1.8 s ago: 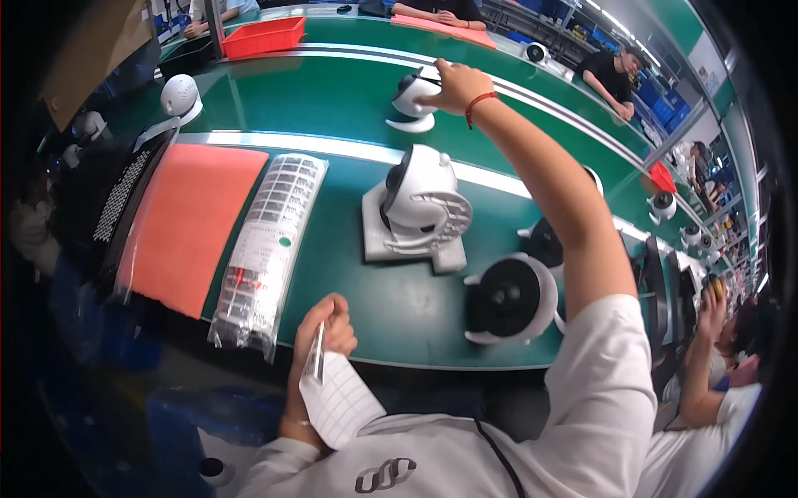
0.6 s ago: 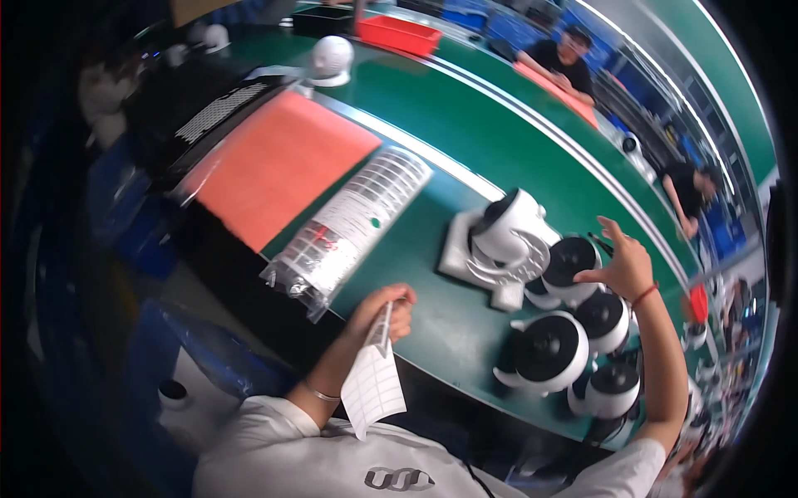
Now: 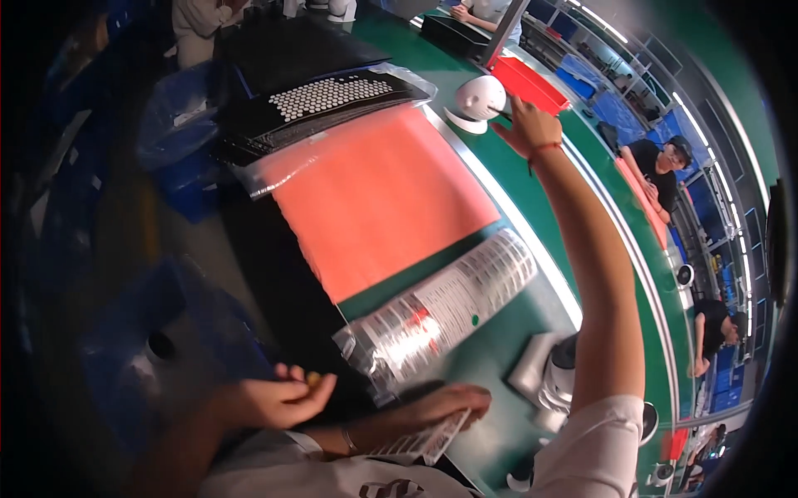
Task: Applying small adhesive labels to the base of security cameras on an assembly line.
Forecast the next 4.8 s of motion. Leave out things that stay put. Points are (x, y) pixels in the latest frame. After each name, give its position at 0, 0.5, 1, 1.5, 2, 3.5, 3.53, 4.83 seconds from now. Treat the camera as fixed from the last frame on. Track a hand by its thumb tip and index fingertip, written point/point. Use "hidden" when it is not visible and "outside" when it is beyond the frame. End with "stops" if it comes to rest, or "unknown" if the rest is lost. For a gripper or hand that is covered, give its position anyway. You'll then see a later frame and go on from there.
white label sheet: (424, 442) (423, 454) (422, 440) (413, 476) (385, 464) outside outside outside
black tweezers: (501, 113) (486, 97) (591, 117) outside hidden hidden hidden outside
white security camera with black face: (479, 101) (484, 110) (581, 143) outside outside outside stops
left hand: (292, 385)/(304, 370) (337, 372)/(358, 364) (491, 376)/(469, 402) (455, 425)/(462, 424) (427, 413)/(434, 413) (499, 476)/(485, 469) (502, 479)/(487, 471) outside/(522, 493)
right hand: (493, 127)/(512, 105) (473, 112)/(498, 81) (580, 151)/(595, 98) outside/(620, 476) outside outside outside outside

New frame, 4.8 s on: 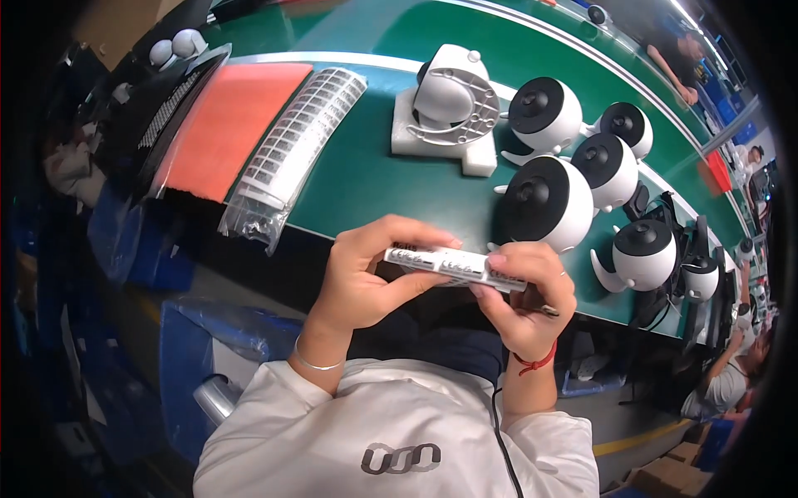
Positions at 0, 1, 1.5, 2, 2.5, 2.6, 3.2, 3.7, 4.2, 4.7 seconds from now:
white label sheet: (451, 266) (450, 290) (458, 288) (465, 295) (452, 261) (450, 247) (489, 162) (475, 179) (433, 216) (404, 211)
black tweezers: (539, 308) (548, 297) (549, 301) (561, 310) (617, 313) (612, 334) (614, 234) (582, 248) (533, 169) (472, 207)
left hand: (449, 275)/(446, 240) (434, 258)/(434, 252) (435, 257)/(438, 251) (450, 259)/(454, 246) (432, 240)/(433, 223) (429, 232)/(429, 214) (467, 171)/(459, 125) (458, 186)/(452, 118) (418, 216)/(422, 141) (415, 190)/(417, 127)
right hand: (471, 283)/(492, 262) (487, 274)/(497, 271) (490, 277)/(501, 273) (495, 283)/(508, 275) (646, 301)/(606, 301) (638, 326)/(618, 310) (547, 227)/(587, 184) (521, 223)/(539, 200) (527, 198)/(535, 182) (466, 201)/(456, 176)

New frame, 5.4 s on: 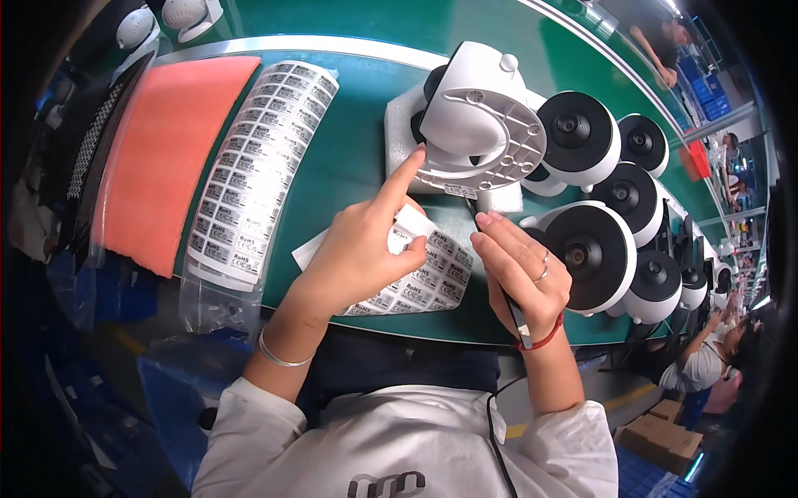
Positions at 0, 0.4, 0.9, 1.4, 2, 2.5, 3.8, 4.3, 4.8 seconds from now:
white label sheet: (414, 270) (418, 273) (417, 270) (420, 269) (414, 266) (405, 288) (400, 285) (402, 291) (406, 279)
black tweezers: (501, 274) (493, 264) (487, 255) (522, 232) (646, 321) (516, 57) hidden hidden (531, 105)
white security camera with black face: (479, 115) (479, 115) (479, 115) (479, 115) (479, 115) (483, 66) (546, 32) stops
white security camera with black face: (187, 12) (187, 12) (187, 12) (187, 12) (187, 12) (187, 12) outside outside (473, 97)
left hand: (419, 241)/(419, 151) (421, 246)/(418, 152) (422, 246)/(416, 152) (414, 242)/(416, 152) (407, 242)/(390, 155) (408, 283)/(403, 218) (413, 296)/(422, 266) (403, 290)/(412, 261) (398, 269)/(400, 234)
right hand: (486, 259)/(481, 236) (483, 249)/(479, 228) (474, 239)/(473, 220) (485, 222)/(495, 200) (593, 249)/(575, 217) (490, 78)/(509, 67) (296, 33)/(327, 26) (412, 8)/(419, 0) (521, 134)/(526, 115)

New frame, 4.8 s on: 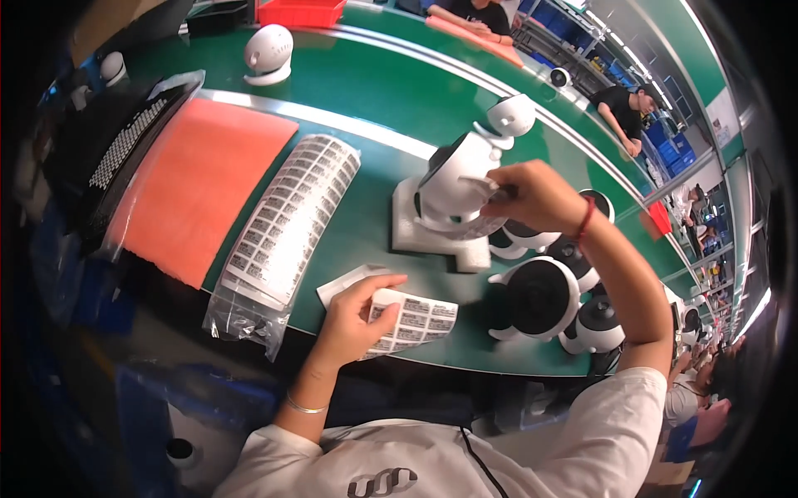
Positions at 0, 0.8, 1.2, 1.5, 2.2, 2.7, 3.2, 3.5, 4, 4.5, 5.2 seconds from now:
white label sheet: (401, 316) (441, 354) (418, 338) (417, 332) (420, 321) (400, 307) (410, 324) (404, 320) (381, 274) (381, 267) (384, 267)
black tweezers: (496, 192) (522, 381) (493, 358) (501, 371) (506, 369) (496, 364) (502, 375) (505, 371) (482, 316) (475, 299) (470, 295)
left hand: (395, 308)/(399, 282) (446, 366)/(440, 332) (416, 332)/(412, 320) (414, 324)/(412, 318) (422, 324)/(416, 302) (412, 317)/(397, 293) (434, 345)/(425, 314) (432, 342)/(430, 309) (424, 301)/(422, 225) stops
right hand: (488, 212)/(493, 198) (473, 367)/(476, 347) (490, 338)/(479, 340) (465, 367)/(480, 354) (470, 367)/(480, 347) (475, 365)/(484, 339) (473, 373)/(490, 355) (476, 369)/(489, 354) (474, 308)/(466, 291) (467, 299)/(461, 276) (463, 287)/(458, 272)

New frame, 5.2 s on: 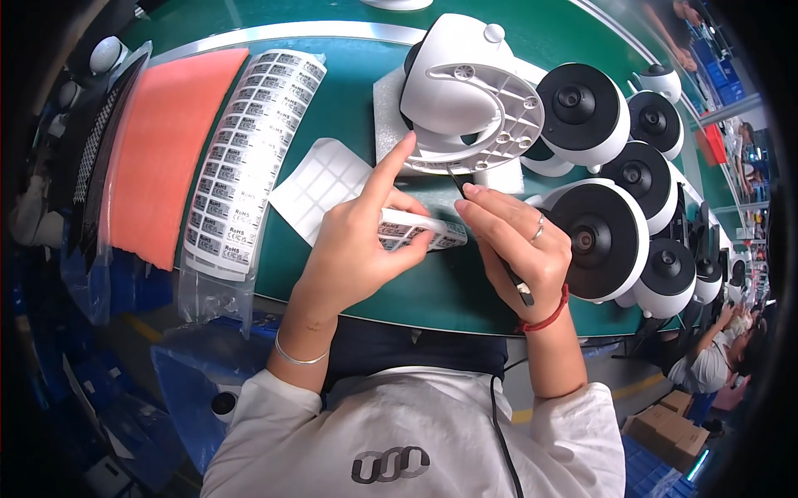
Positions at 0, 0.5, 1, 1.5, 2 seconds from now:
black tweezers: (491, 237) (506, 226) (480, 231) (606, 132) (580, 6)
white security camera with black face: (470, 92) (470, 92) (470, 92) (470, 92) (590, 2)
left hand: (425, 236)/(411, 136) (425, 235)/(410, 137) (424, 234)/(412, 136) (425, 231)/(387, 137) (424, 245)/(394, 152)
right hand: (483, 222)/(471, 203) (475, 205)/(486, 184) (453, 200)/(460, 185) (575, 153)/(568, 104) (583, 19)/(596, 18)

